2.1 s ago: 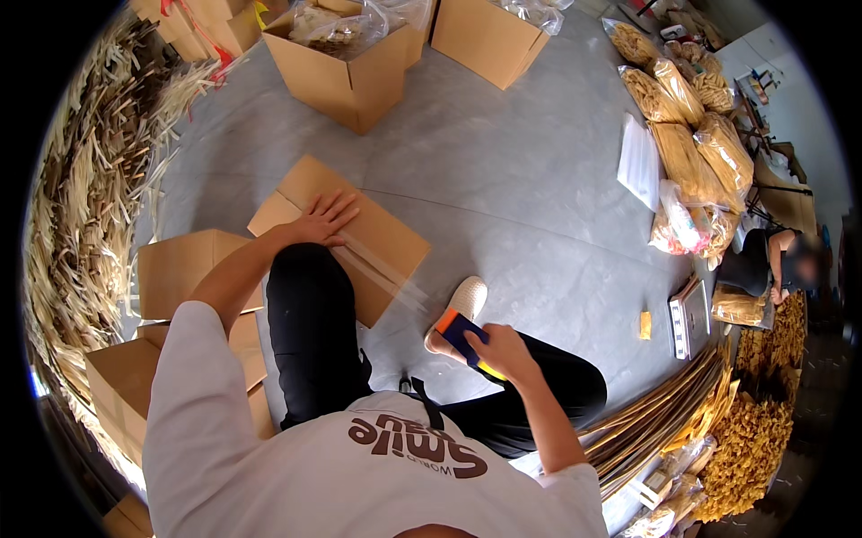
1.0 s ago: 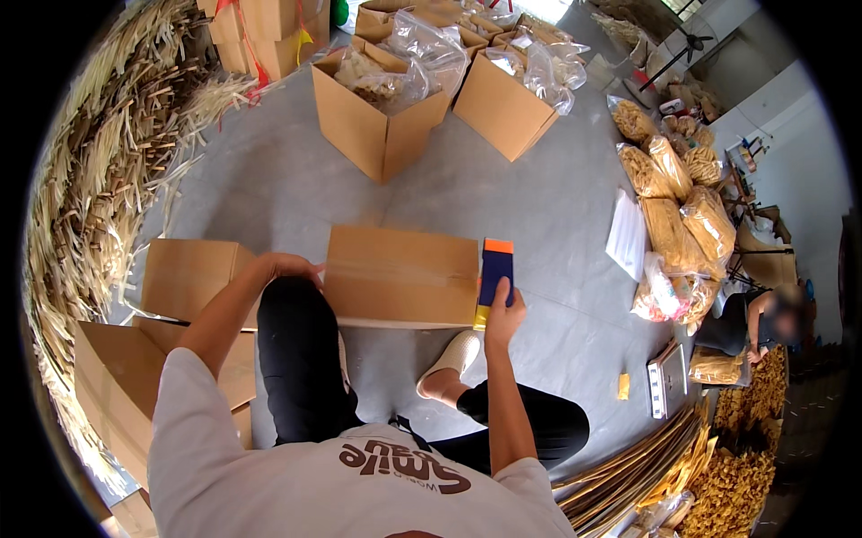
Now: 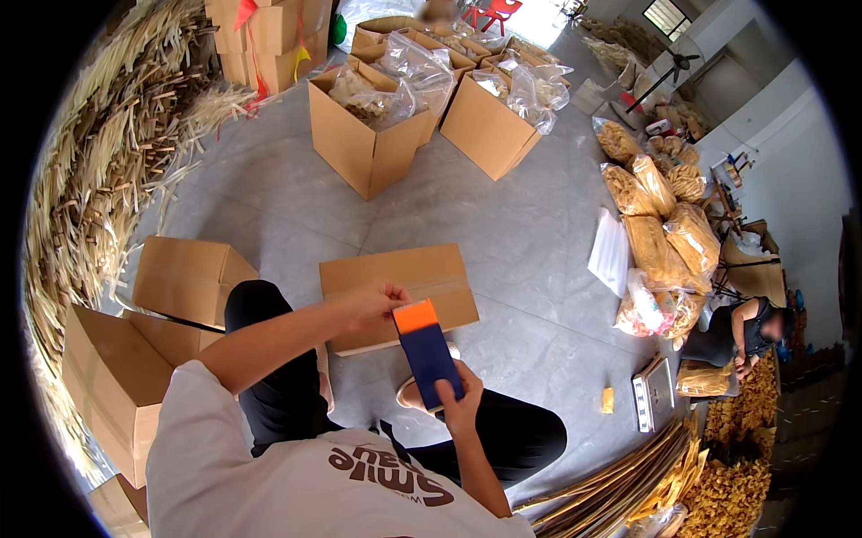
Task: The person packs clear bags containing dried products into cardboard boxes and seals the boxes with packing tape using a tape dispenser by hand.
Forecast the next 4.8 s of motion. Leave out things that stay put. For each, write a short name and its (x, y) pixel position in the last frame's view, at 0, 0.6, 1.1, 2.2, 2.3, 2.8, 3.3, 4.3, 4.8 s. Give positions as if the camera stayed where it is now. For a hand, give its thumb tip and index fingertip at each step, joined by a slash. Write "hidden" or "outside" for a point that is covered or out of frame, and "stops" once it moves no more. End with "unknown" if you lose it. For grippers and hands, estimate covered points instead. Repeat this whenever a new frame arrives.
blue and orange tape dispenser: (428, 355) (429, 392) (424, 371) (409, 388) (406, 357) (402, 287) (388, 303) (428, 312) (396, 223)
taped cardboard box: (397, 295) (397, 295) (400, 288) (386, 295) (384, 281) (377, 226) (379, 224) (374, 277) (317, 240)
left hand: (409, 301)/(406, 309) (401, 276)/(396, 276) (400, 258)/(394, 257) (370, 256)/(374, 254) (366, 238)/(366, 233) (359, 202)/(363, 188) (362, 197)/(366, 186) (357, 264)/(361, 274) (301, 218)/(304, 212)
right hand: (439, 379)/(443, 360) (428, 404)/(434, 404) (425, 374)/(426, 376) (408, 389)/(411, 393) (404, 358)/(412, 364) (404, 293)/(399, 298) (383, 287)/(384, 308) (433, 303)/(432, 312) (397, 215)/(397, 220)

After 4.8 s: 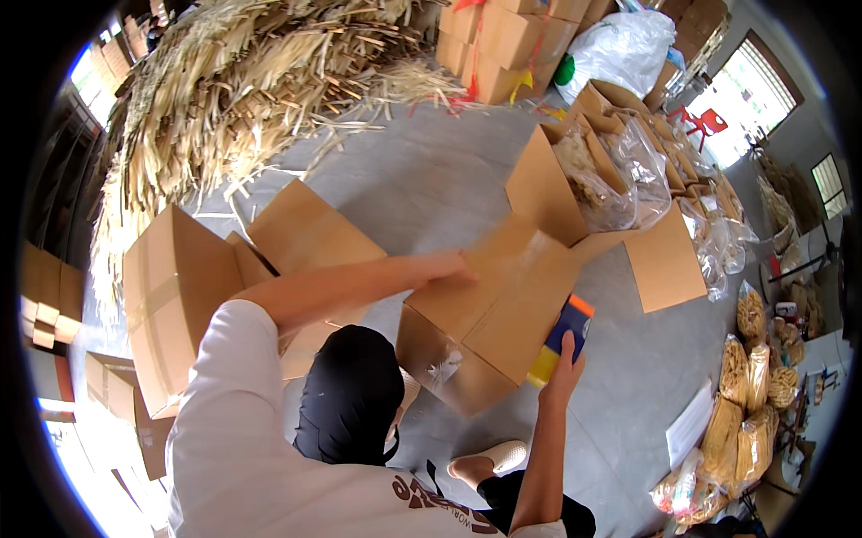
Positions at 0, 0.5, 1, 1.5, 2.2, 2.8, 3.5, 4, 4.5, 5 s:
blue and orange tape dispenser: (564, 336) (419, 187) (518, 337) (605, 407) (595, 421) (632, 363) (641, 393) (627, 388) (630, 357) (637, 369)
taped cardboard box: (488, 312) (308, 189) (270, 231) stops
cardboard box with flaps: (566, 188) (566, 188) (566, 188) (566, 188) (566, 188) (566, 188) (566, 188) (569, 209) (566, 220) (562, 332)
clear bag of dried products: (593, 182) (593, 182) (593, 182) (593, 182) (593, 182) (593, 182) (593, 182) (593, 182) (591, 214) (582, 338)
left hand: (481, 278)/(482, 265) (241, 185)/(249, 171) (294, 267)/(292, 213) (463, 392)/(462, 376) (400, 486)/(389, 485) (438, 443)/(425, 442) (547, 386)/(542, 381) (566, 229)/(576, 217) (551, 272)/(549, 272) (552, 331)/(570, 307)
right hand: (572, 333)/(565, 331) (416, 196)/(420, 195) (517, 354)/(508, 338) (615, 411)/(597, 399) (619, 426)/(596, 420) (647, 359)/(629, 358) (657, 389)/(643, 381) (651, 390)/(638, 377) (652, 354)/(638, 346) (653, 366)/(638, 361)

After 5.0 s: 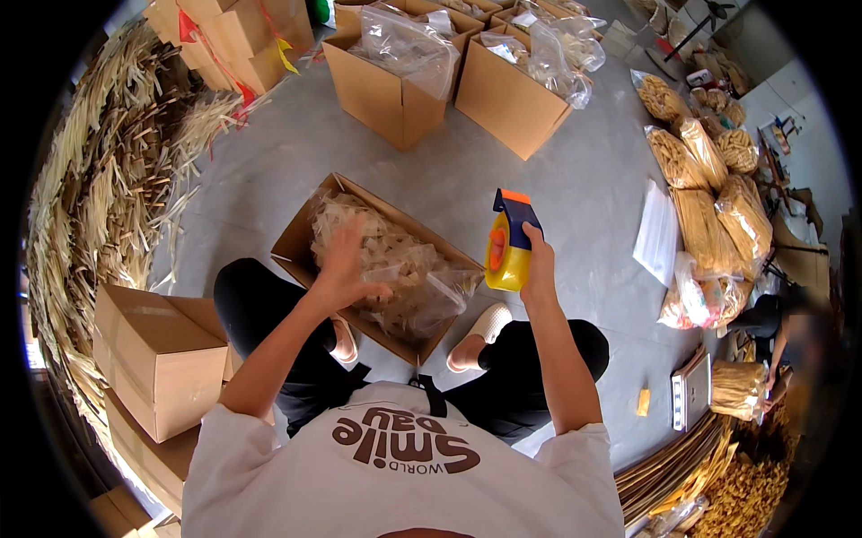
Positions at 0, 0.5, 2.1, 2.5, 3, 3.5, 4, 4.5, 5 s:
blue and orange tape dispenser: (510, 239) (527, 253) (511, 253) (510, 257) (518, 263) (507, 273) (487, 312) (518, 310) (521, 293)
cardboard box with flaps: (377, 269) (377, 269) (377, 269) (377, 269) (377, 269) (380, 258) (379, 268) (383, 282) (358, 281)
clear bag of dried products: (388, 266) (403, 267) (383, 258) (388, 267) (392, 270) (387, 266) (387, 266) (391, 281) (364, 280)
left hand: (383, 267)/(381, 235) (405, 234)/(411, 238) (427, 325)/(451, 303) (362, 221)/(363, 197) (354, 251)/(354, 224) (315, 207)/(299, 205) (320, 220)/(305, 223) (320, 228)/(305, 234) (281, 225)/(262, 234)
right hand: (527, 226)/(509, 230) (542, 235)/(525, 240) (522, 235)/(507, 242) (520, 240)/(506, 246) (525, 247)/(511, 253) (503, 262)/(501, 275) (478, 312)/(485, 314) (483, 317)/(517, 319) (491, 308)/(523, 306)

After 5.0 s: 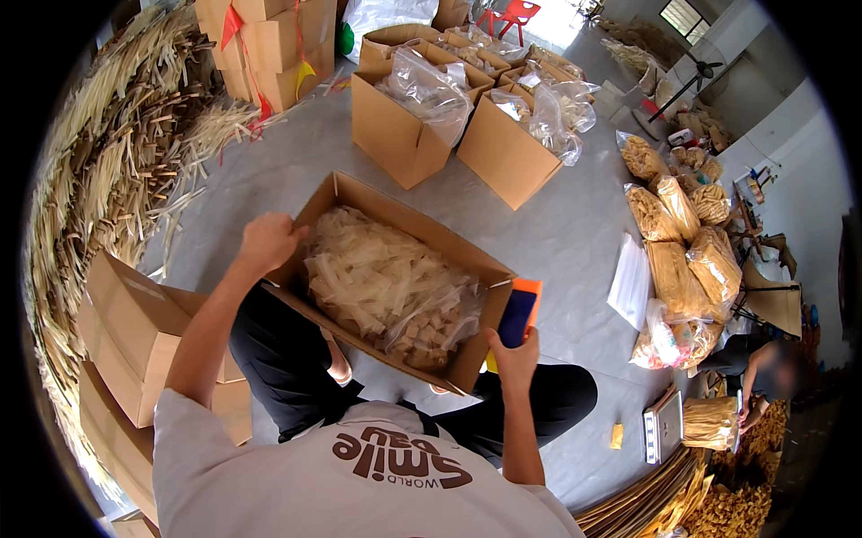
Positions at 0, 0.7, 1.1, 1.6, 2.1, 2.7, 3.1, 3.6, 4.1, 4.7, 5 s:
blue and orange tape dispenser: (516, 319) (523, 338) (500, 334) (462, 313) (427, 294) (426, 298) (460, 274) (442, 274) (442, 274) (501, 234) (463, 273)
cardboard box with flaps: (388, 285) (406, 279) (389, 290) (389, 290) (400, 288) (387, 289) (391, 285) (384, 296) stops
clear bag of dried products: (389, 286) (410, 277) (396, 259) (396, 259) (396, 259) (396, 259) (396, 259) hidden hidden hidden hidden
left hand: (306, 231)/(283, 237) (317, 221)/(303, 219) (332, 235)/(326, 237) (386, 274)/(364, 244) (333, 318)/(343, 293) (351, 300)/(358, 268) (402, 307)/(400, 276) (398, 310)/(391, 284) (385, 317)/(385, 289) (379, 317)/(389, 292) (371, 323)/(386, 297)
right hand: (489, 330)/(516, 332) (497, 344)/(513, 345) (501, 342)/(499, 336) (474, 314)/(469, 313) (432, 287)/(430, 297) (435, 292)/(429, 300) (482, 274)/(475, 275) (460, 264)/(451, 271) (461, 261)/(449, 273) (527, 228)/(513, 216) (492, 259)/(476, 260)

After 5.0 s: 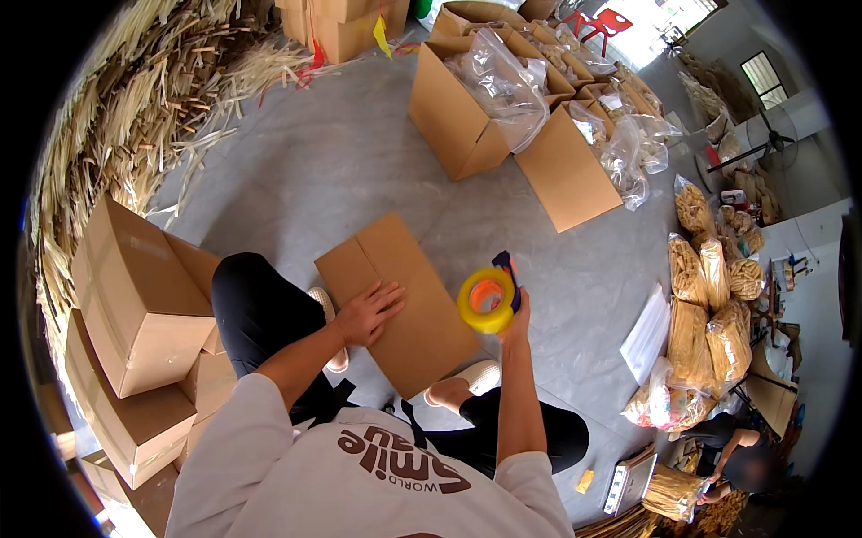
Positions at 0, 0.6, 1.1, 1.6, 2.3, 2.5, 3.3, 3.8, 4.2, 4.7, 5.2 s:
blue and orange tape dispenser: (490, 293) (474, 292) (433, 323) (440, 335) (414, 293) (414, 298) (410, 289) (410, 302) (406, 304) (428, 347) (438, 378)
left hand: (381, 324)/(403, 302) (388, 325)/(414, 304) (388, 258)/(403, 245) (396, 264)/(391, 247) (391, 247)/(391, 234) (397, 240)/(393, 254) (398, 248)/(395, 256) (373, 215)/(368, 216) (384, 257)/(376, 262) (388, 243)/(386, 242) (390, 224)/(397, 203)
right hand: (524, 288)/(507, 283) (505, 302)/(490, 297) (449, 333)/(447, 325) (453, 345)/(450, 339) (426, 304)/(423, 303) (425, 308)/(423, 306) (420, 300)/(420, 297) (416, 318)/(421, 314) (412, 321)/(418, 316) (438, 354)/(437, 349) (446, 388)/(451, 387)

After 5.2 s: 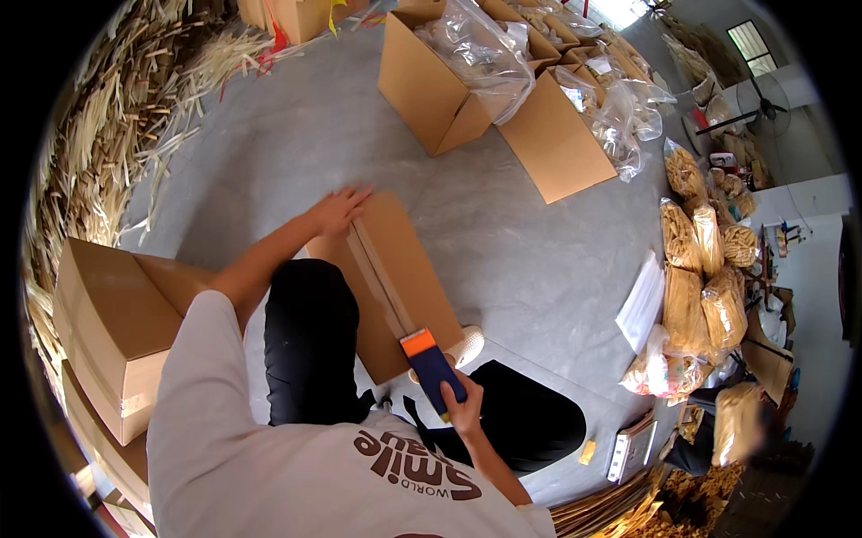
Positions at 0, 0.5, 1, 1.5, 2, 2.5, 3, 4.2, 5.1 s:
blue and orange tape dispenser: (432, 373) (412, 322) (413, 328) (466, 383) (411, 337) (517, 288) (498, 340) (456, 364) (445, 273)
cardboard box with flaps: (387, 286) (357, 243) (356, 242) (356, 243) (356, 241) (428, 250) (441, 264) (441, 264) (436, 228)
left hand: (365, 213)/(370, 189) (366, 243)/(395, 217) (357, 253)/(376, 224) (341, 254)/(360, 223) (342, 227)/(350, 194) (339, 249)/(337, 261) (488, 270)/(485, 292) (423, 188)/(420, 187) (429, 182)/(422, 174)
right hand: (442, 383)/(446, 380) (423, 334)/(427, 332) (422, 341)/(429, 338) (467, 384)/(476, 389) (408, 330)/(423, 340) (522, 281)/(517, 296) (518, 370)/(511, 346) (461, 378)/(460, 378) (448, 275)/(445, 282)

